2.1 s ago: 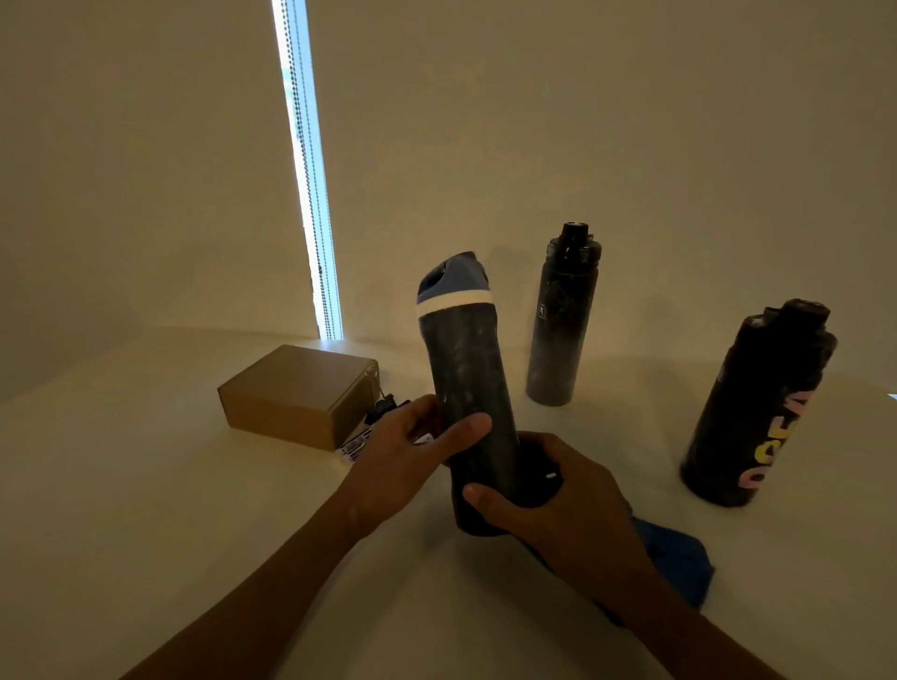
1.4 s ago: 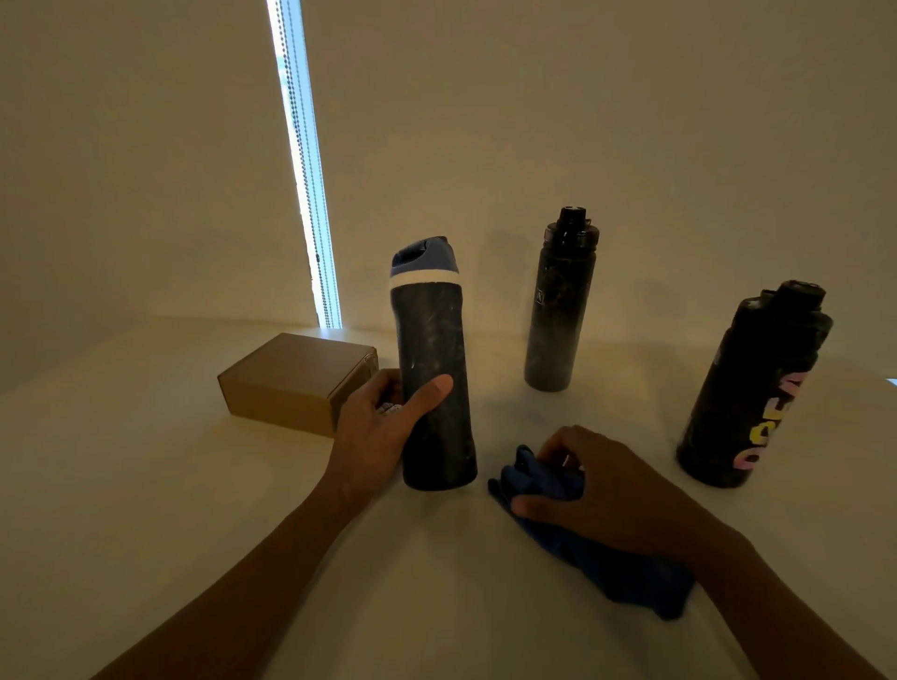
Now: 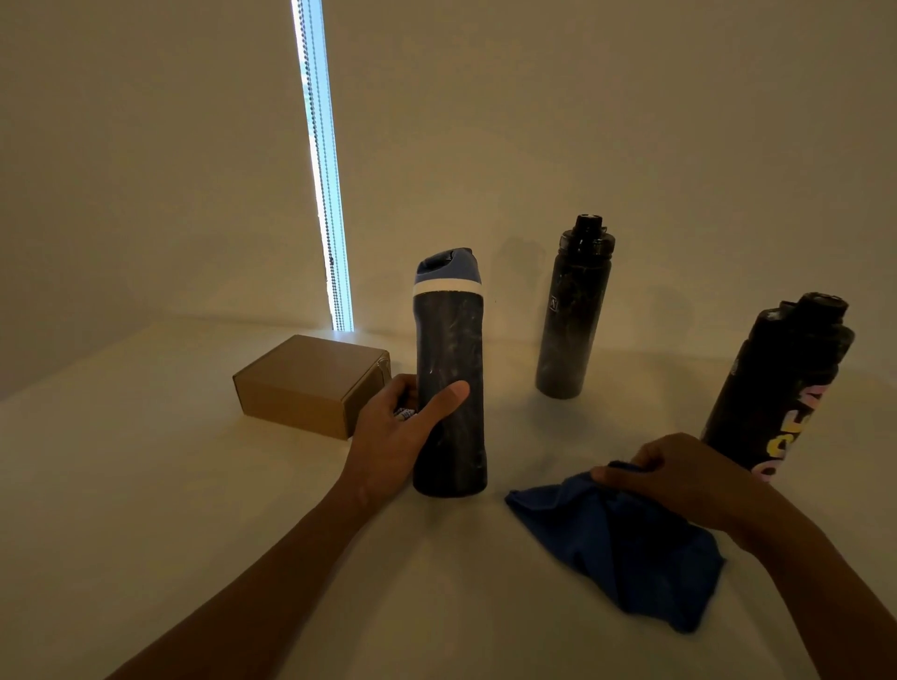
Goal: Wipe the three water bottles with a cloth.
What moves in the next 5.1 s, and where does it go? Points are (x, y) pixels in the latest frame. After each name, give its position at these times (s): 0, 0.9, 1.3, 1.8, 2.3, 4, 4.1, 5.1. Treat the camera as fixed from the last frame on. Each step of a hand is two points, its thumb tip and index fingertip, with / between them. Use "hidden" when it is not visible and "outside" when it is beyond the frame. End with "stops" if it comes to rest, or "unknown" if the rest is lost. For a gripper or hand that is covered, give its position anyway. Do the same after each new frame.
dark water bottle with blue lid and white band: (450, 373) (451, 373) (457, 376) (430, 363) (454, 386) (433, 393) (431, 394) (455, 407)
blue cloth: (621, 544) (580, 514) (662, 536) (653, 527) (656, 529) (611, 552) (642, 514) (584, 521)
left hand: (457, 391)/(439, 384) (460, 390)/(446, 381) (456, 389)/(457, 384) (412, 356)/(436, 368) (443, 364)/(453, 393) (407, 329)/(444, 363) (413, 340)/(440, 366) (429, 370)/(480, 371)
right hand: (592, 471)/(627, 496) (570, 403)/(557, 405) (490, 454)/(494, 394) (472, 491)/(450, 446) (472, 497)/(453, 467) (466, 447)/(461, 431) (455, 495)/(440, 472) (504, 369)/(503, 361)

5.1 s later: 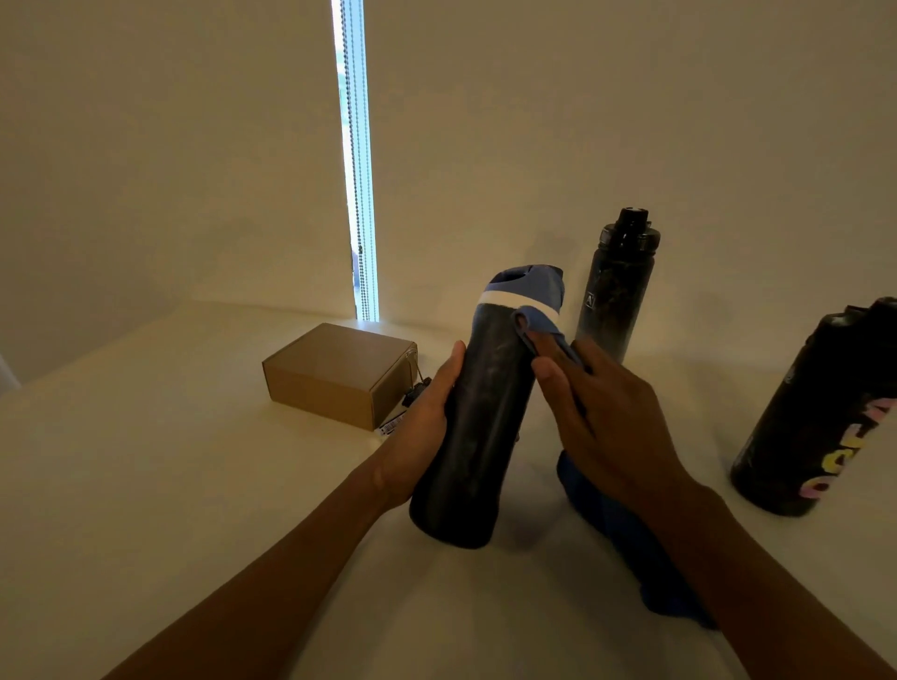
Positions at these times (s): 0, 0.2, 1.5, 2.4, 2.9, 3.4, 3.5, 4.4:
dark water bottle with blue lid and white band: (488, 405) (475, 404) (474, 403) (458, 393) (464, 412) (462, 408) (467, 410) (458, 402)
blue cloth: (626, 533) (697, 549) (611, 537) (654, 522) (687, 536) (629, 567) (619, 548) (666, 530)
left hand: (463, 365)/(513, 369) (462, 347)/(488, 380) (439, 353)/(472, 376) (422, 339)/(457, 356) (456, 346)/(479, 372) (438, 342)/(473, 367) (443, 352)/(475, 365) (430, 336)/(465, 355)
right hand: (545, 369)/(542, 360) (504, 467)/(489, 454) (523, 371)/(518, 372) (464, 536)/(451, 514) (493, 464)/(485, 462) (513, 402)/(509, 400) (530, 374)/(522, 373) (467, 539)/(442, 516)

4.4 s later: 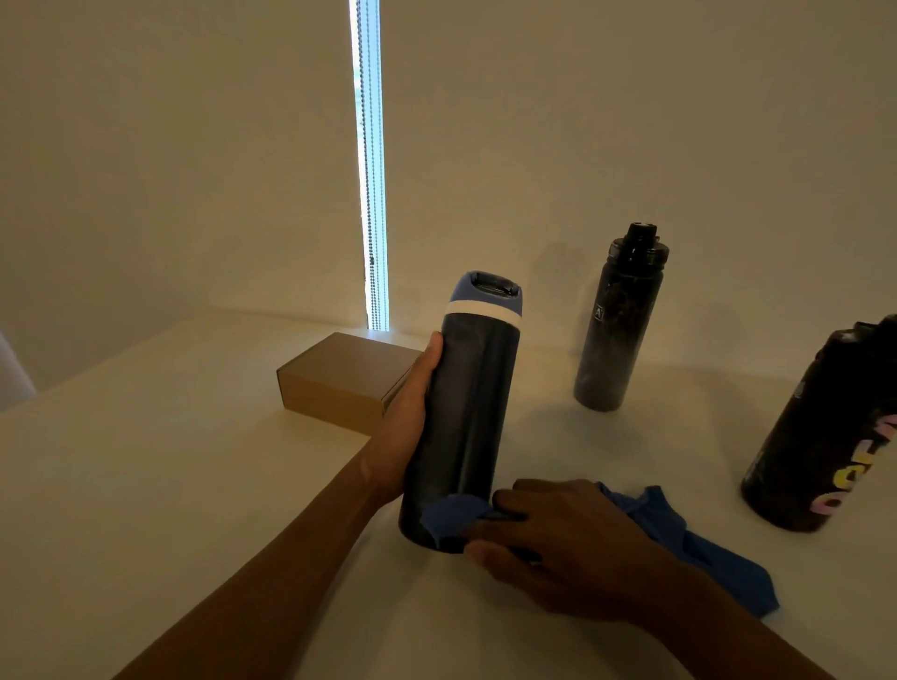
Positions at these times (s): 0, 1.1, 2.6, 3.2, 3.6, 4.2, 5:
blue cloth: (673, 540) (698, 557) (664, 536) (683, 546) (667, 586) (633, 574) (631, 556)
left hand: (439, 346)/(473, 364) (438, 340)/(470, 363) (422, 353)/(464, 378) (441, 339)/(462, 359) (441, 347)/(467, 367) stops
right hand: (474, 546)/(450, 524) (496, 501)/(484, 488) (465, 557)/(442, 525) (471, 505)/(457, 480) (491, 459)/(481, 449) (505, 432)/(495, 421) (523, 404)/(522, 397)

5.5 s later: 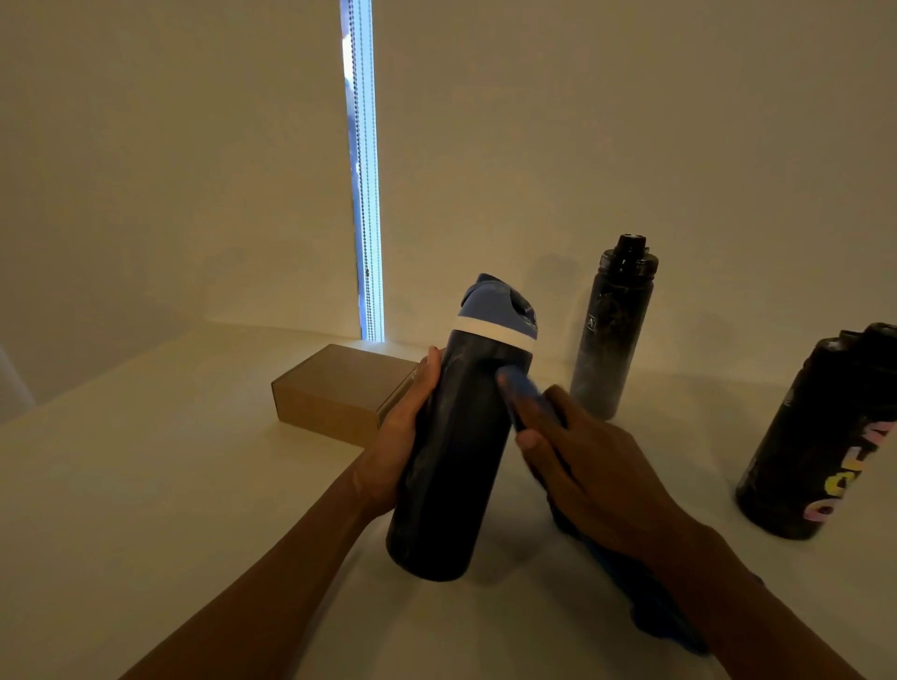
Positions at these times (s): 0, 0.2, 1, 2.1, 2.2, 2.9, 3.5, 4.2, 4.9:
dark water bottle with blue lid and white band: (464, 426) (462, 429) (454, 420) (440, 423) (440, 423) (442, 424) (445, 424) (453, 420) (454, 420)
blue cloth: (619, 568) (615, 569) (679, 556) (655, 543) (655, 543) (641, 517) (610, 542) (609, 541) (621, 538)
left hand: (433, 366)/(475, 383) (435, 369)/(467, 385) (426, 357)/(466, 378) (407, 356)/(456, 374) (406, 357)/(451, 370) (409, 357)/(467, 375) (437, 340)/(462, 368) (417, 353)/(470, 376) (425, 345)/(466, 375)
right hand: (522, 429)/(516, 414) (522, 426)/(516, 419) (482, 495)/(464, 478) (461, 563)/(445, 532) (459, 571)/(445, 541) (468, 526)/(443, 499) (488, 382)/(491, 384) (471, 620)/(418, 571) (459, 605)/(454, 521)

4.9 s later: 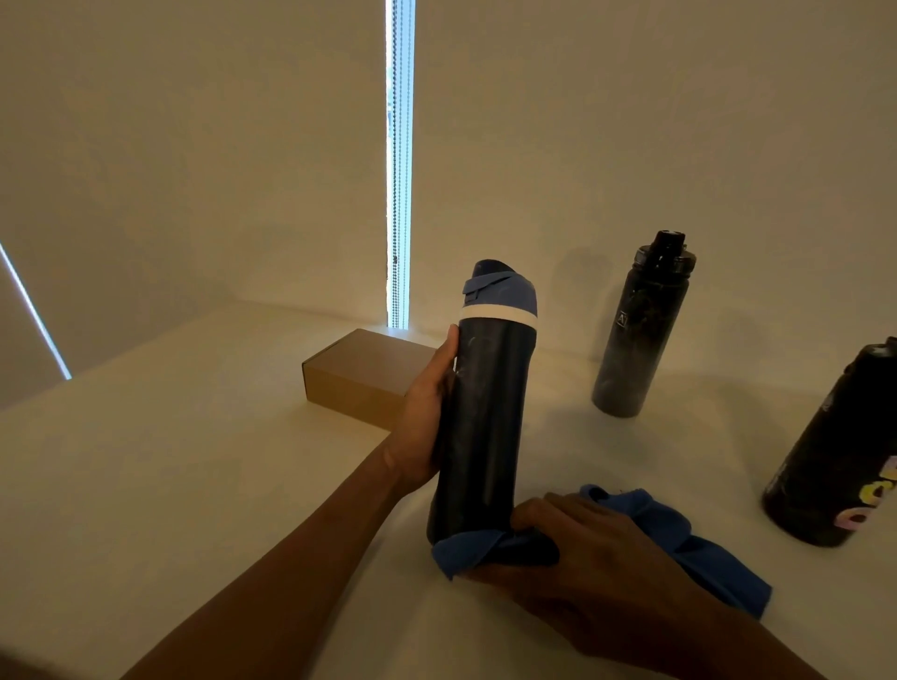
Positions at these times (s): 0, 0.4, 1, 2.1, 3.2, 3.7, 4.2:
blue cloth: (655, 530) (654, 531) (656, 531) (654, 527) (549, 532) (551, 535) (576, 513)
left hand: (461, 331)/(497, 364) (463, 330)/(496, 359) (454, 336)/(499, 370) (459, 328)/(493, 354) (454, 339)/(490, 347) (461, 335)/(497, 349) (453, 318)/(487, 346)
right hand: (493, 582)/(484, 504) (530, 567)/(489, 542) (512, 605)/(459, 506) (557, 614)/(468, 492) (550, 557)/(492, 487) (560, 598)/(508, 496) (540, 413)/(496, 365)

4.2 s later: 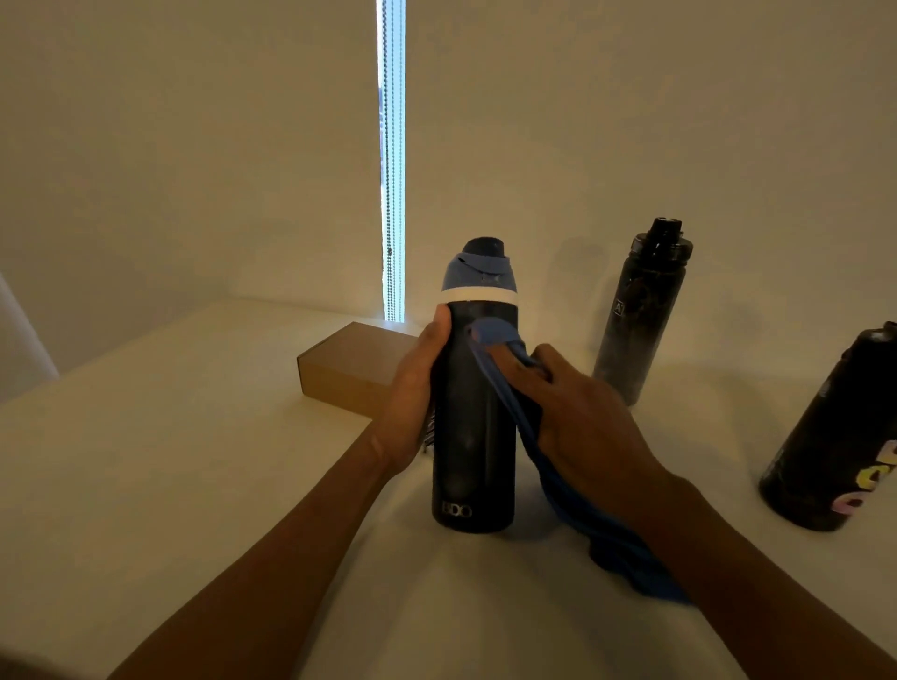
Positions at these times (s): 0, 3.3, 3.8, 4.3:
blue cloth: (575, 505) (554, 496) (528, 519) (596, 494)
left hand: (448, 311)/(483, 340) (446, 334)/(496, 355) (444, 327)/(490, 351) (444, 328)/(488, 347)
right hand: (537, 405)/(493, 358) (544, 448)/(495, 400) (527, 512)/(496, 484) (540, 368)/(509, 324)

